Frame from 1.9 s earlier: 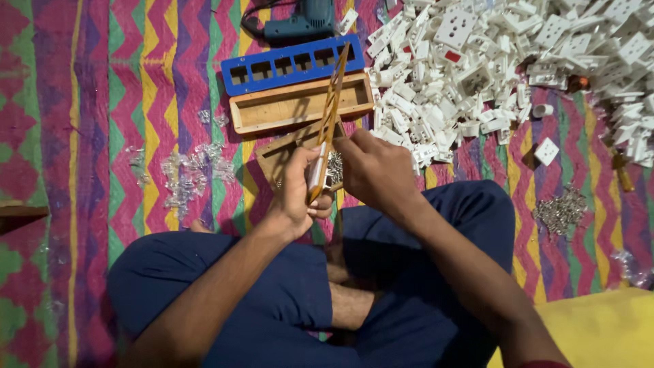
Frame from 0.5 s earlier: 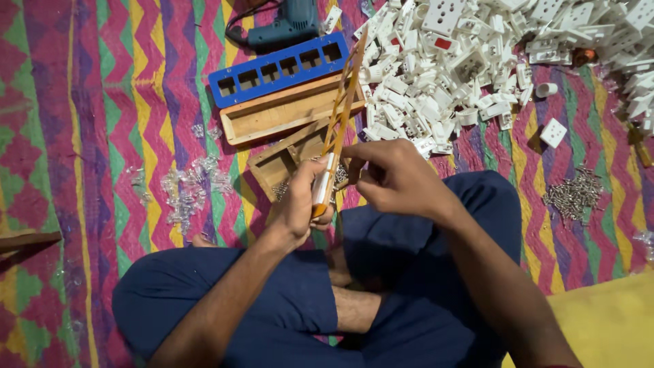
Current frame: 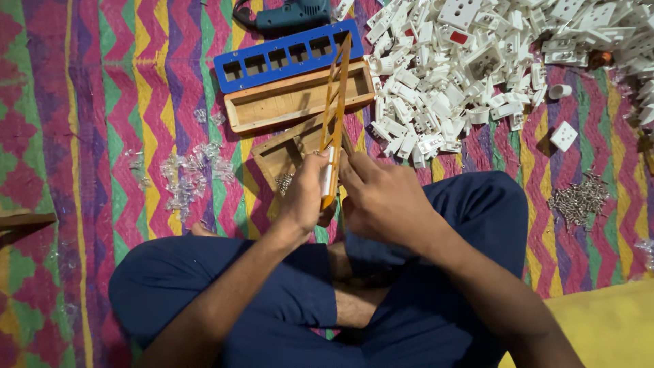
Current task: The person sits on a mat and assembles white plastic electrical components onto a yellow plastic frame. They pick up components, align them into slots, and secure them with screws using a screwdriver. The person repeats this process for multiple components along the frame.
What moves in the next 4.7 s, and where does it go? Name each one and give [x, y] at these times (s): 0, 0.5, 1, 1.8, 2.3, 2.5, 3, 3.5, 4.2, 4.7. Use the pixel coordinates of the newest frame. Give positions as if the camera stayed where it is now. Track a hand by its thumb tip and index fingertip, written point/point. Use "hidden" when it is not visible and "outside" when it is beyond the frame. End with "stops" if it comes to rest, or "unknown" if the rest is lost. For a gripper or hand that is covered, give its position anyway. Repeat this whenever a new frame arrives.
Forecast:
yellow slotted plastic frame: [335, 121] [343, 121] [334, 109] [329, 107] [321, 99] [327, 100] [306, 99] [272, 120] [291, 91] [315, 82]
left hand: [320, 150]/[337, 168] [321, 155]/[337, 182] [322, 152]/[330, 157] [326, 145]/[338, 164] [305, 129]/[320, 152] [307, 130]/[328, 156] [313, 122]/[324, 149] [286, 137]/[282, 146] [296, 135]/[269, 139] [314, 132]/[280, 134]
right hand: [354, 199]/[341, 162] [357, 197]/[331, 166] [346, 161]/[339, 151] [342, 179]/[334, 164] [355, 202]/[340, 202] [352, 170]/[344, 131] [336, 153]/[326, 133] [312, 166]/[296, 150] [315, 145]/[321, 154] [327, 135]/[319, 140]

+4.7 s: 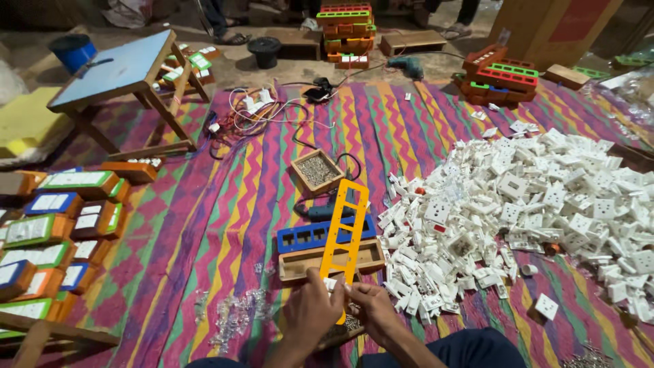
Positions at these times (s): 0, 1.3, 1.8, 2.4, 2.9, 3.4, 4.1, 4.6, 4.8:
yellow slotted plastic frame: [343, 248] [354, 228] [343, 235] [339, 236] [340, 238] [338, 241] [347, 246] [356, 249] [351, 252]
left hand: [341, 281]/[316, 281] [348, 281]/[332, 274] [340, 272]/[327, 272] [342, 276]/[328, 276] [341, 276]/[328, 275] [344, 278]/[330, 277] [342, 268]/[336, 266] [346, 267]/[341, 264] [353, 273]/[344, 263]
right hand: [350, 287]/[343, 291] [362, 278]/[359, 275] [352, 276]/[350, 268] [355, 274]/[350, 266] [354, 277]/[350, 267] [352, 282]/[350, 265] [356, 274]/[354, 275] [361, 273]/[358, 278] [359, 277]/[356, 281]

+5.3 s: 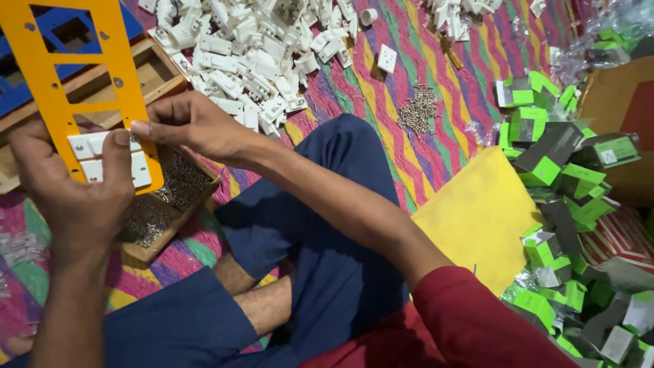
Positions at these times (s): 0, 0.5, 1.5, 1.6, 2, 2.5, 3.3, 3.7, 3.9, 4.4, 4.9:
yellow slotted plastic frame: [87, 77] [97, 88] [99, 110] [111, 113] [200, 105] [242, 112] [291, 113] [291, 112] [270, 105] [257, 140] [236, 139]
yellow screwdriver: [451, 53] [451, 53] [357, 140] [352, 179] [255, 226] [259, 232] [260, 241] [261, 236] [278, 206] [398, 134] [398, 134]
left hand: [122, 141]/[72, 133] [138, 156]/[111, 156] [85, 189]/[160, 154] [106, 195]/[183, 157] [198, 226]/[183, 152] [219, 256]/[193, 159] [227, 257]/[223, 177] [235, 249]/[215, 176] [223, 238]/[175, 158] [224, 239]/[174, 166] [215, 236]/[162, 163]
right hand: [133, 130]/[140, 143] [400, 15]/[400, 9] [409, 130]/[400, 123] [394, 150]/[373, 152] [256, 233]/[231, 209] [264, 245]/[271, 235] [269, 247]/[273, 236] [268, 239]/[265, 231] [297, 208]/[287, 184] [422, 141]/[420, 146] [242, 218]/[243, 207]

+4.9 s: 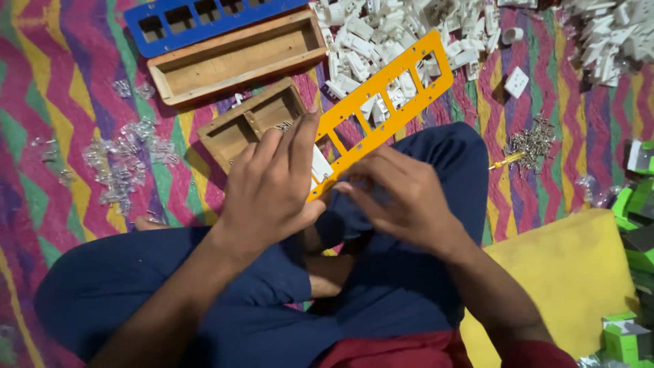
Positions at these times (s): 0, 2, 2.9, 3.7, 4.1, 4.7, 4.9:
yellow slotted plastic frame: [373, 112] [252, 84] [306, 67] [274, 74] [230, 97] [250, 73] [237, 61]
left hand: [319, 192]/[313, 113] [245, 112]/[210, 88] [284, 141]/[268, 103] [273, 120]/[233, 90] [246, 106]/[216, 89] [259, 117]/[237, 104] [230, 100]/[228, 98]
right hand: [350, 184]/[357, 174] [297, 139]/[295, 128] [301, 119]/[302, 94] [299, 126]/[279, 97] [274, 170]/[261, 159] [257, 166]/[254, 157] [276, 138]/[273, 130]

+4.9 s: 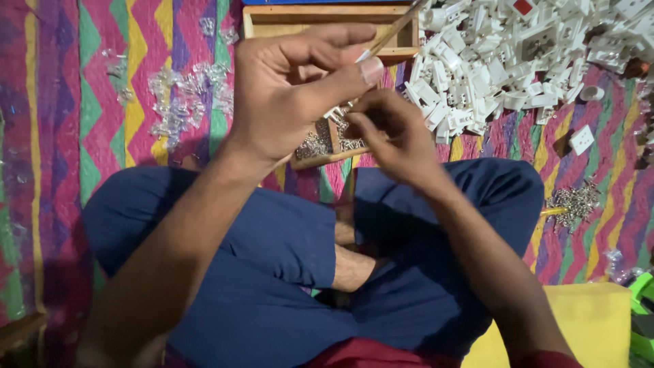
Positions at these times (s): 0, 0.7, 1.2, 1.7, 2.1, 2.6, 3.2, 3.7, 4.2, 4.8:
yellow slotted plastic frame: [393, 31] [437, 53] [437, 51] [430, 45] [423, 49] [424, 52] [430, 51] [424, 47] [420, 56] [432, 56]
left hand: [368, 67]/[363, 65] [398, 98]/[403, 83] [398, 101]/[400, 93] [393, 94]/[394, 89] [393, 99]/[391, 96] [391, 104]/[391, 102] [392, 102]/[393, 98] [391, 102]/[389, 104] [389, 100]/[386, 99] [381, 101]/[380, 101]
right hand: [354, 121]/[353, 112] [405, 109]/[411, 98] [399, 109]/[412, 103] [391, 115]/[403, 92] [374, 159]/[397, 103] [385, 140]/[394, 103] [399, 109]/[404, 104] [392, 118]/[398, 102] [384, 133]/[397, 106] [374, 140]/[392, 113]

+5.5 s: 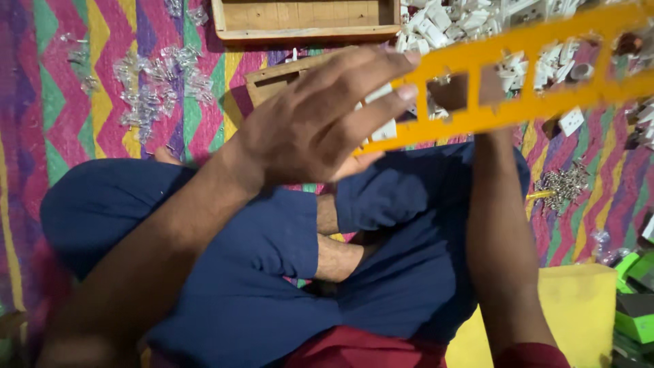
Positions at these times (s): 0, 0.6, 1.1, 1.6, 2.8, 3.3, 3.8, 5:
yellow slotted plastic frame: [496, 82] [472, 52] [426, 38] [415, 15] [431, 80] [441, 63] [433, 55] outside
white rectangular switch: hidden hidden hidden [473, 33] [391, 102] [395, 87] [376, 81] [248, 8]
left hand: [380, 145]/[403, 95] [363, 134]/[365, 39] [360, 112]/outside [352, 104]/outside [365, 144]/[387, 40] [370, 141]/[374, 30] [371, 140]/[366, 24] [278, 13]/[224, 12]
right hand: [426, 78]/[430, 63] [404, 78]/[413, 72] [473, 26]/[467, 27] [466, 50]/[476, 23] [390, 86]/[409, 51] [401, 78]/[406, 56] [382, 100]/[380, 65] [360, 140]/[386, 97]

